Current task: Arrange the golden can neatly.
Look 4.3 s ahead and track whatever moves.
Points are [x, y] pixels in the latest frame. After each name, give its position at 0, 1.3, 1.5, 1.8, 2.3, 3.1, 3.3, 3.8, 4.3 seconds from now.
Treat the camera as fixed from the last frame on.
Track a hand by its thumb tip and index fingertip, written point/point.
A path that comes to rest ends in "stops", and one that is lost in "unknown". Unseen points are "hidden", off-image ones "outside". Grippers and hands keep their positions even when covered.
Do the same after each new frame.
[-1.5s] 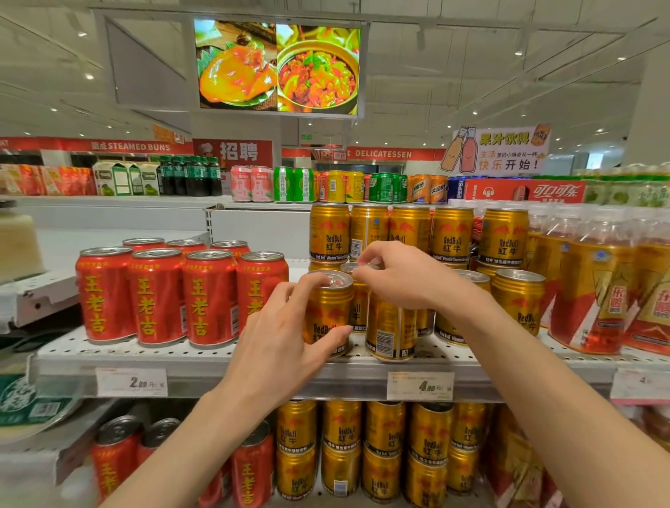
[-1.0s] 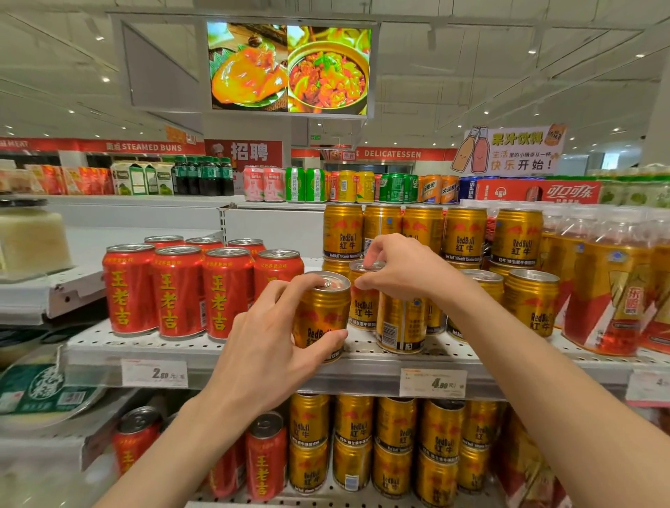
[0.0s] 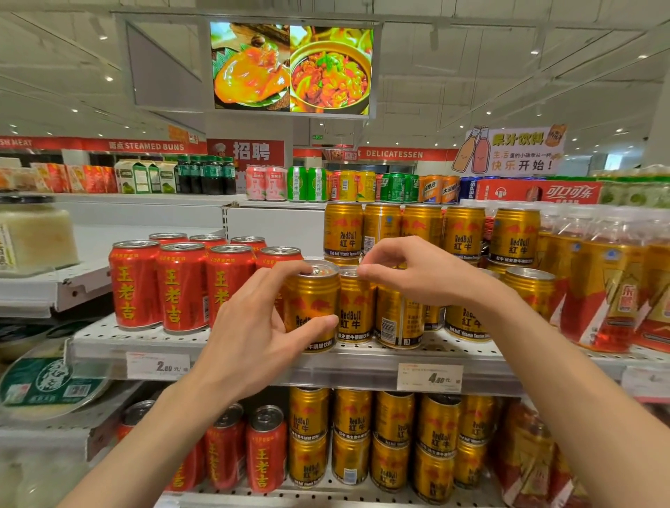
golden Red Bull can: [311, 306] [357, 305] [356, 305] [355, 304] [354, 307] [350, 306] [349, 306] [346, 297] [346, 297]
golden Red Bull can: [343, 229] [358, 239] [358, 239] stops
golden Red Bull can: [355, 305] [435, 296] stops
left hand: [333, 320]/[315, 267] [381, 276]/[346, 187] [380, 278]/[339, 193] [377, 286]/[330, 213] [379, 292]/[339, 230] [371, 302]/[339, 241] [371, 307]/[333, 242] [355, 324]/[330, 281] [402, 318]/[395, 274]
right hand: [357, 267]/[358, 269] [395, 296]/[394, 270] [392, 295]/[395, 271] [403, 288]/[397, 270] [397, 289]/[393, 271] [392, 295]/[384, 264] [388, 304]/[388, 267] [436, 276]/[436, 258] [444, 306]/[454, 257]

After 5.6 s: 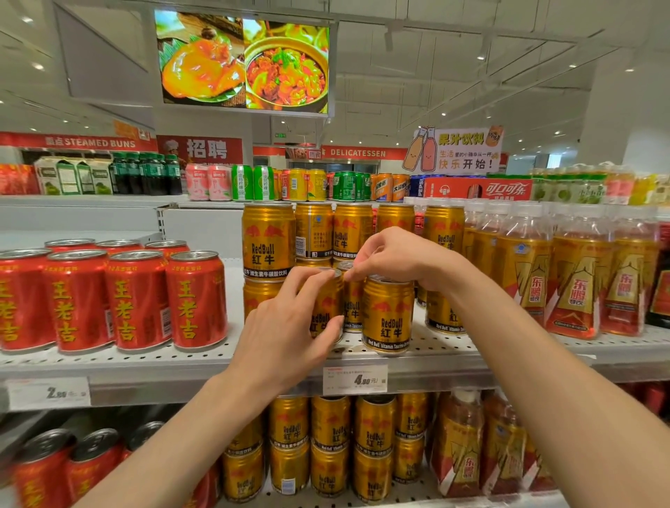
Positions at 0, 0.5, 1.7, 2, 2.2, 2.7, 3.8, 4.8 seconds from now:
golden Red Bull can: [261, 302] [261, 302] [261, 302] [261, 302] [261, 302] [261, 302] [261, 302] [272, 310]
golden Red Bull can: [323, 306] [329, 304] [322, 319] [320, 317] [319, 317] [321, 317] [325, 306] [320, 303]
golden Red Bull can: [353, 296] [368, 245] [417, 255] [415, 264] [415, 288] [416, 304] [418, 303] [412, 303]
golden Red Bull can: [387, 312] [387, 312] [372, 306] stops
left hand: [344, 317]/[334, 272] [379, 312]/[349, 274] [394, 307]/[370, 252] [393, 306]/[369, 263] [391, 305]/[368, 264] [391, 303]/[373, 260] [336, 323]/[330, 290] [316, 317]/[236, 250]
right hand: [341, 272]/[353, 272] [372, 218]/[379, 220] [420, 227]/[427, 227] [413, 240]/[419, 238] [412, 261]/[418, 259] [419, 271]/[414, 268] [422, 295]/[423, 270] [396, 303]/[410, 266]

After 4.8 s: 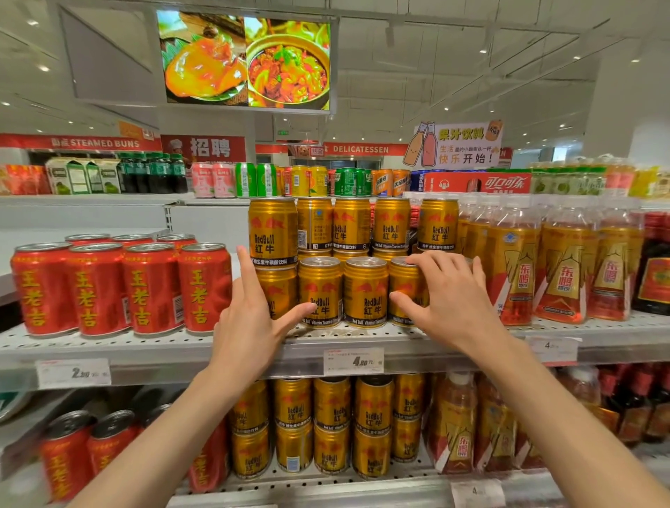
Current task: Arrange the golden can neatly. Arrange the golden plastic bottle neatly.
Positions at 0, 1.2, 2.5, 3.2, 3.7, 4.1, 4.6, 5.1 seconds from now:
golden Red Bull can: [276, 296] [276, 294] [314, 295] stops
left hand: [317, 303]/[242, 242] [293, 296]/[252, 248] [505, 405]/[504, 391] [541, 305]/[525, 283] [539, 283]/[498, 231] [544, 284]/[495, 238] unknown
right hand: [392, 290]/[406, 256] [381, 297]/[417, 251] [600, 418]/[594, 409] [597, 315]/[593, 306] [568, 260]/[607, 208] [565, 256]/[593, 201] [582, 252]/[593, 201] [580, 255]/[591, 205]

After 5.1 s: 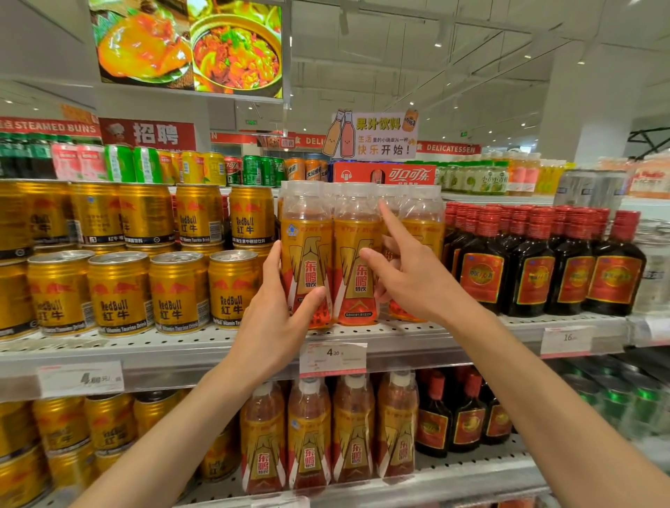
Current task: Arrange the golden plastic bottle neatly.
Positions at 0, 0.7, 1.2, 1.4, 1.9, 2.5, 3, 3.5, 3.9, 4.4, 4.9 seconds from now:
golden plastic drink bottle: [417, 251] [417, 256] [409, 256] [401, 256] [402, 255] [401, 255] [403, 256] [406, 254] stops
left hand: [326, 284]/[277, 232] [366, 286]/[274, 218] [367, 288]/[278, 216] [366, 289]/[281, 217] [366, 289]/[290, 223] [362, 280]/[291, 229] [355, 276]/[288, 223] [351, 277]/[295, 226] [354, 271]/[289, 223] [343, 293]/[288, 231] [323, 315]/[285, 244]
right hand: [360, 250]/[381, 193] [433, 267]/[449, 250] [410, 284]/[430, 246] [405, 279]/[423, 245] [388, 271]/[416, 247] [393, 247]/[428, 240] [388, 259]/[427, 241] [391, 275]/[417, 248] [391, 275]/[422, 247] [390, 279]/[426, 247] [391, 302]/[434, 258]

